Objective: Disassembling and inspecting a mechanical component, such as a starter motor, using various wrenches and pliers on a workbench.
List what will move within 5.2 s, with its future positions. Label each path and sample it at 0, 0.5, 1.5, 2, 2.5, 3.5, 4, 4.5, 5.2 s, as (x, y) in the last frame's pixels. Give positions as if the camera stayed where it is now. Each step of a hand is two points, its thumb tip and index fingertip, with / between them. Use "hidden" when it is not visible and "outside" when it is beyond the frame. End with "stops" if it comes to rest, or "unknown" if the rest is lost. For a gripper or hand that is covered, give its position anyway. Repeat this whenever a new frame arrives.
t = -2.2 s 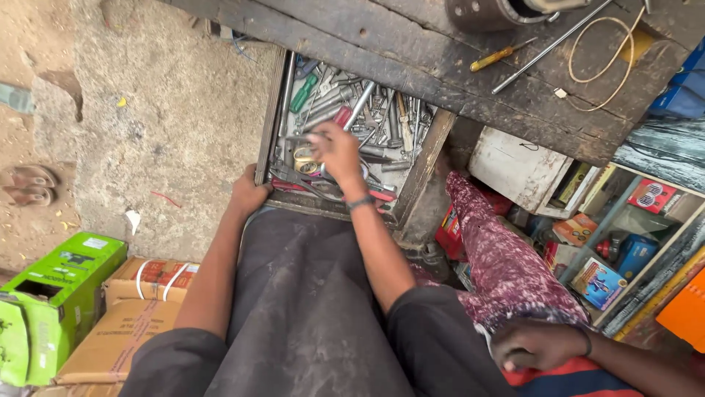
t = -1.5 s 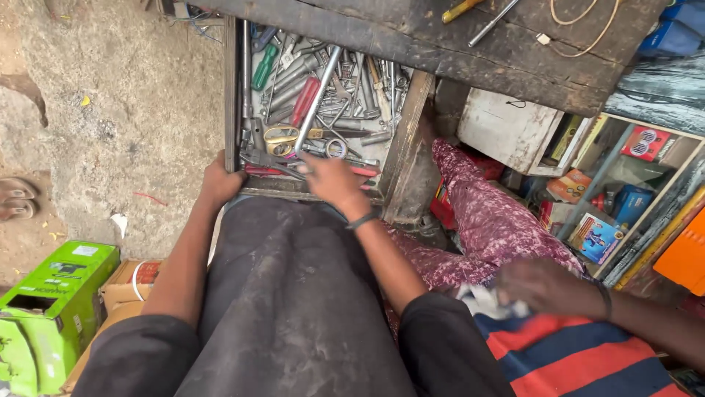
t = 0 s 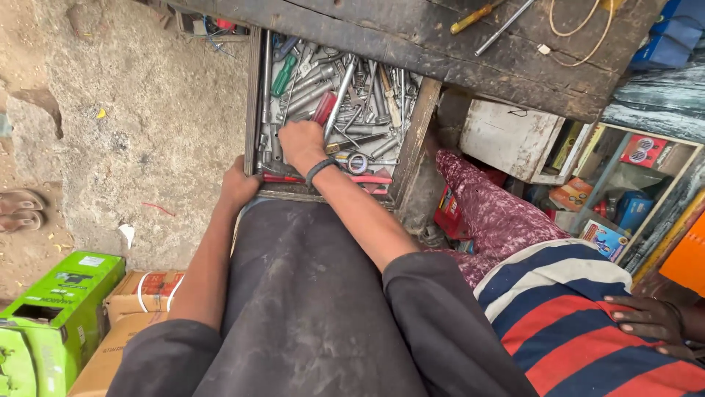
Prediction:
red-handled pliers: (289, 174) (287, 163) (422, 120) (439, 144) (432, 149) (455, 125) (456, 121) (449, 103) (441, 124)
flat steel chisel: hidden hidden (422, 61) (471, 98) (522, 136) outside outside outside outside
left hand: (258, 177)/(247, 158) (254, 164)/(240, 145) (405, 77)/(421, 56) (534, 135)/(551, 76) (504, 137)/(545, 99) outside outside outside outside
right hand: (295, 141)/(294, 143) (273, 126)/(287, 119) (446, 101)/(448, 85) (507, 108)/(495, 29) (480, 159)/(457, 129) (471, 99)/(510, 71) (489, 87)/(517, 61) (479, 81)/(536, 56) (461, 91)/(512, 81)

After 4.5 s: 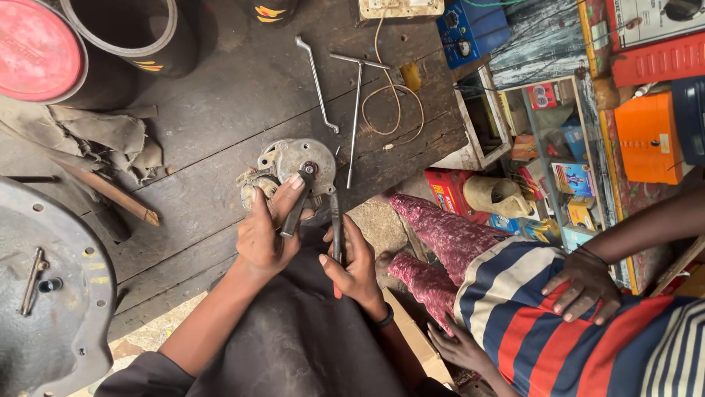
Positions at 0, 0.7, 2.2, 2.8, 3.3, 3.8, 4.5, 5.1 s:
red-handled pliers: (337, 234) (348, 239) (387, 197) (389, 256) (374, 253) (388, 228) (392, 220) (378, 213)
flat steel chisel: (295, 205) (277, 209) hidden (366, 263) (333, 198) (335, 186) stops
starter motor: (292, 174) (292, 174) (308, 176) (300, 163) stops
left hand: (308, 203)/(258, 185) (272, 207)/(231, 169) (283, 252)/(307, 211) (346, 289)/(370, 253) (330, 227)/(343, 198) (330, 222)/(342, 192) (333, 215)/(341, 188) (330, 212)/(344, 184)
right hand: (323, 259)/(338, 213) (324, 257)/(344, 223) (376, 214)/(376, 178) (356, 273)/(365, 242) (340, 234)/(355, 225) (353, 217)/(362, 207) (356, 211)/(364, 202) (353, 217)/(366, 189)

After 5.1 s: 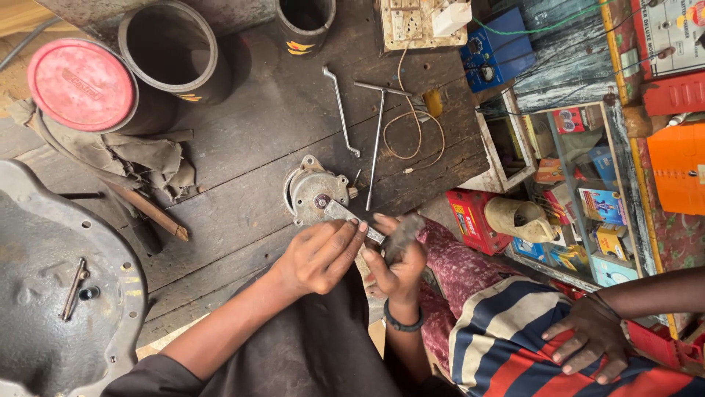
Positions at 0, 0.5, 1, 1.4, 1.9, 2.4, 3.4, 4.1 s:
red-handled pliers: (394, 245) (374, 274) (379, 275) (409, 303) (393, 305) (375, 303) (404, 300) (372, 285)
left hand: (347, 246)/(361, 223) (349, 238)/(361, 224) (353, 237)/(361, 225) (354, 234)/(361, 225) (356, 231)/(362, 226) (361, 233)/(362, 230) (362, 229)/(363, 231) (360, 227)/(361, 232)
right hand: (370, 248)/(383, 221) (370, 291)/(363, 264) (369, 292)/(367, 267) (369, 296)/(389, 272) (372, 307)/(382, 282) (379, 299)/(391, 277) (389, 300)/(387, 281) (383, 305)/(387, 276)

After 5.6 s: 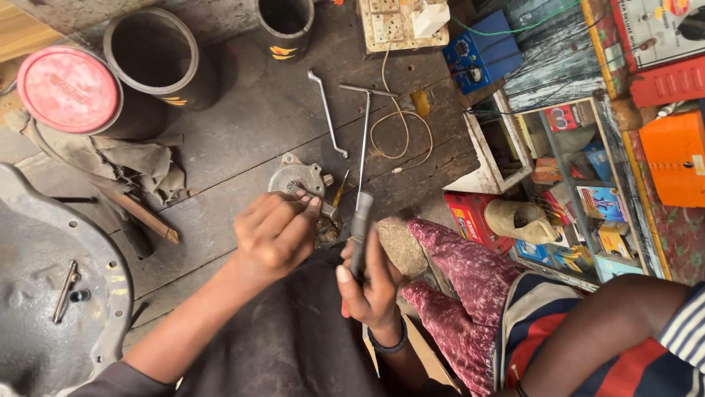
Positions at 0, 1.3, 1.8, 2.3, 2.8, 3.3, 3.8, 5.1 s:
red-handled pliers: (358, 245) (368, 243) (364, 245) (363, 230) (358, 237) (377, 251) (361, 255) (378, 182)
flat steel chisel: (319, 204) (278, 166) (271, 151) (82, 277) (74, 262) (55, 283) (266, 235) hidden
left hand: (313, 202)/(311, 202) (290, 182)/(279, 177) (280, 178)/(279, 174) (107, 267)/(108, 267) (92, 266)/(90, 269) (66, 280)/(66, 288) (268, 241)/(264, 232) (314, 192)/(305, 175)
right hand: (347, 267)/(378, 221) (356, 260)/(363, 223) (353, 263)/(355, 225) (355, 244)/(356, 209) (344, 244)/(350, 220) (360, 256)/(371, 230) (353, 251)/(353, 241) (364, 166)/(364, 150)

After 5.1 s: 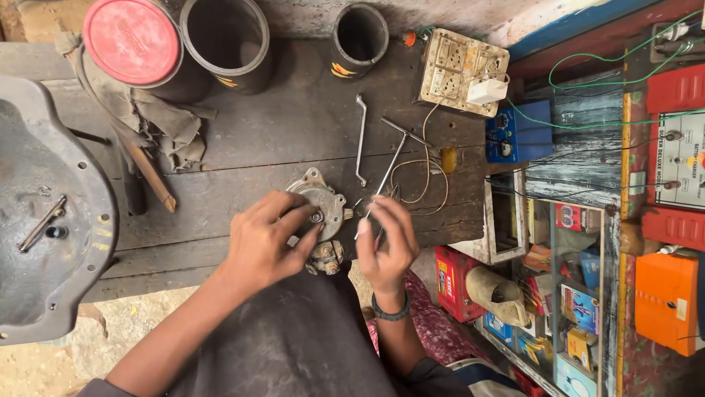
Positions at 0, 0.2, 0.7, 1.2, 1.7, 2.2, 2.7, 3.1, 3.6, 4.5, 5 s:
left hand: (316, 228)/(313, 209) (311, 229)/(306, 209) (308, 225)/(301, 204) (308, 224)/(301, 204) (308, 227)/(301, 204) (310, 230)/(301, 208) (305, 228)/(295, 207) (305, 227)/(296, 209) (306, 224)/(287, 200) (300, 249)/(277, 207) (302, 256)/(275, 206)
right hand: (370, 217)/(376, 204) (336, 231)/(336, 210) (318, 226)/(319, 205) (317, 224)/(320, 203) (317, 225)/(320, 206) (317, 226)/(319, 208) (315, 226)/(316, 207) (316, 232)/(312, 208) (315, 230)/(314, 207) (312, 220)/(321, 201) (312, 222)/(320, 202)

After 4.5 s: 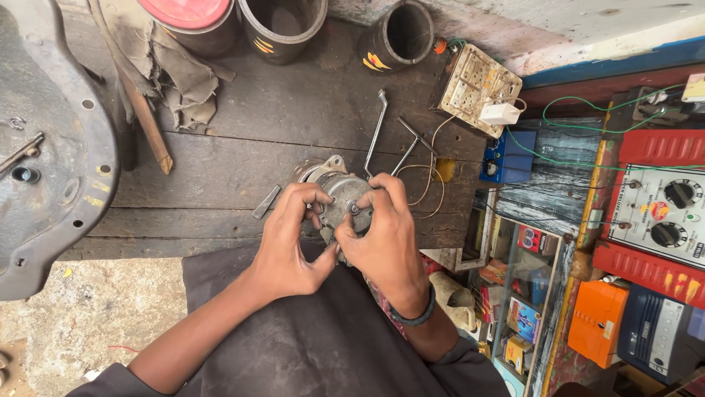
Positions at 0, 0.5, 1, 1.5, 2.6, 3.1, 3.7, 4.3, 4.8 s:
starter motor: (343, 205) (342, 208) (341, 208) (338, 208) (327, 206) (326, 212) (333, 226) (342, 226) (353, 222)
left hand: (334, 244)/(327, 198) (337, 252)/(327, 197) (337, 267)/(325, 195) (337, 266)/(325, 192) (340, 276)/(324, 182) (336, 268)/(324, 183) (329, 260)/(315, 177) (331, 251)/(310, 172) (349, 237)/(331, 186)
right hand: (348, 217)/(364, 200) (350, 220)/(364, 202) (357, 218)/(366, 200) (349, 216)/(363, 200) (343, 220)/(355, 200) (353, 221)/(355, 195) (358, 226)/(364, 214) (382, 214)/(378, 197) (381, 217)/(382, 193)

